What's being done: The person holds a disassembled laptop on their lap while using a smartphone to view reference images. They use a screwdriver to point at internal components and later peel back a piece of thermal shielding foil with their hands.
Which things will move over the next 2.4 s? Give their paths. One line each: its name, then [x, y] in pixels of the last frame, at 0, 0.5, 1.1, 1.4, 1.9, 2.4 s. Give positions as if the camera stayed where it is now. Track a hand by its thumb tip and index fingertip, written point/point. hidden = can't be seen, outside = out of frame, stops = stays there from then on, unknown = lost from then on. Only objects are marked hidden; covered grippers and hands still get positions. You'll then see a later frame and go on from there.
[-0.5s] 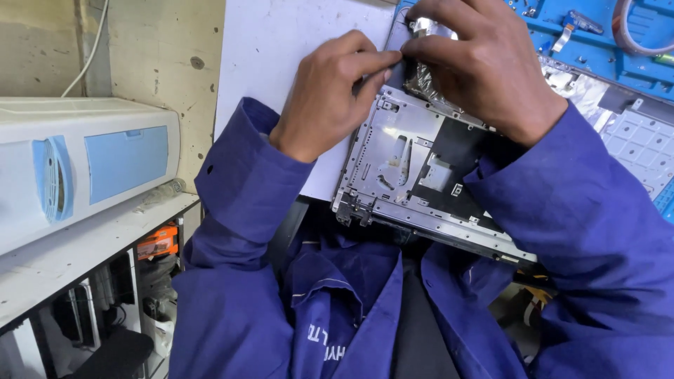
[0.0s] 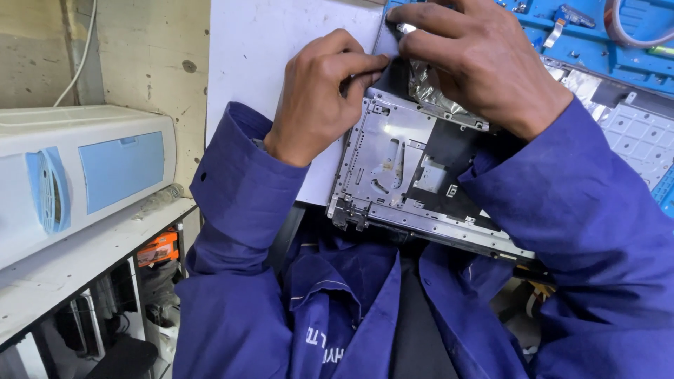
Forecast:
silver thermal shielding foil: [432, 88] [443, 91] [475, 88] [473, 87] [518, 88] [525, 92]
left hand: [368, 71]/[388, 57] [362, 69]/[398, 51] [361, 73]/[401, 54] [424, 101]/[429, 70] [430, 98]/[472, 64] [379, 97]/[453, 101]
right hand: [442, 46]/[415, 53] [426, 42]/[421, 47] [452, 61]/[443, 48] [474, 43]/[454, 18] [646, 95]/[639, 78] [653, 132]/[661, 108]

